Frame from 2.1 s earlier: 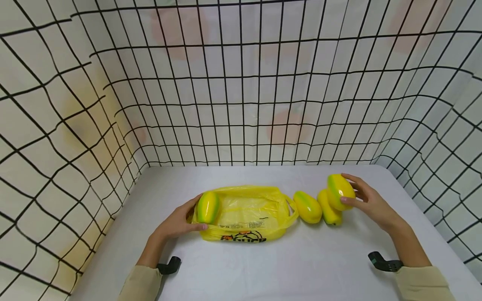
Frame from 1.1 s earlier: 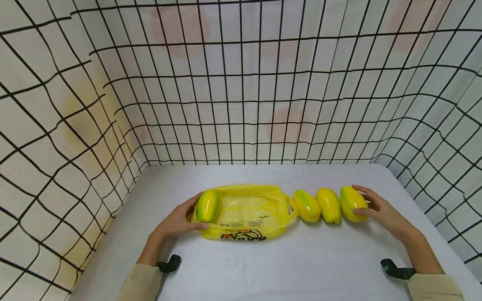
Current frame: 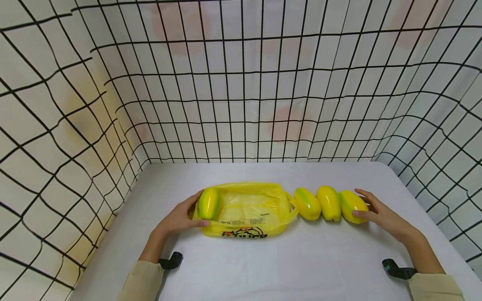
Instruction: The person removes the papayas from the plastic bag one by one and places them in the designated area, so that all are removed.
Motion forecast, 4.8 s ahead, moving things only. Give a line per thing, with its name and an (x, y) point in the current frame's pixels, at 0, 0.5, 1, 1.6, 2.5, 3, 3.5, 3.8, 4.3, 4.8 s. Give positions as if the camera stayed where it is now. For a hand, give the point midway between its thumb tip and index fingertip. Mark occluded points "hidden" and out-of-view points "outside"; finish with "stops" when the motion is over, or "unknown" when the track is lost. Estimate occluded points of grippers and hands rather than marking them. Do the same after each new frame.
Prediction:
right hand: (358, 199) (359, 196) (363, 189) (354, 185) (304, 187) (277, 188) (259, 190) (251, 191) (237, 193) (226, 196)

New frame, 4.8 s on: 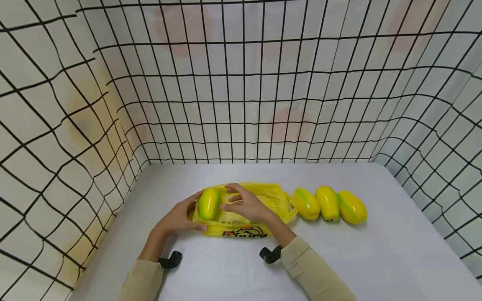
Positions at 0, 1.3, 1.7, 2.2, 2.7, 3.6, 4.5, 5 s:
yellow-green papaya: (209, 204) (211, 202) (215, 201) (226, 200) (236, 200) (256, 198) (281, 193) (290, 194)
right hand: (227, 196) (215, 200) (219, 199) (230, 198) (239, 198) (260, 196) (286, 191) (296, 192)

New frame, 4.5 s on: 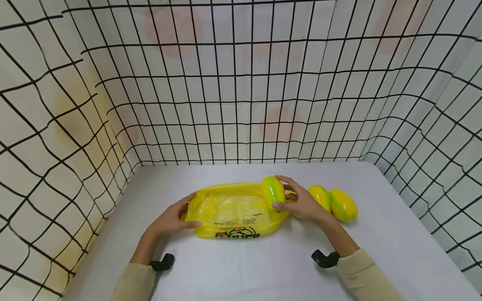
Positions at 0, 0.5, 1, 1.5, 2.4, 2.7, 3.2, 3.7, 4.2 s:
yellow-green papaya: (273, 192) (282, 193) (294, 191) (309, 191) (339, 189) (351, 190) (361, 191) (364, 196) (362, 200)
right hand: (278, 191) (288, 191) (300, 188) (314, 187) (344, 185) (356, 186) (366, 186) (368, 189) (366, 192)

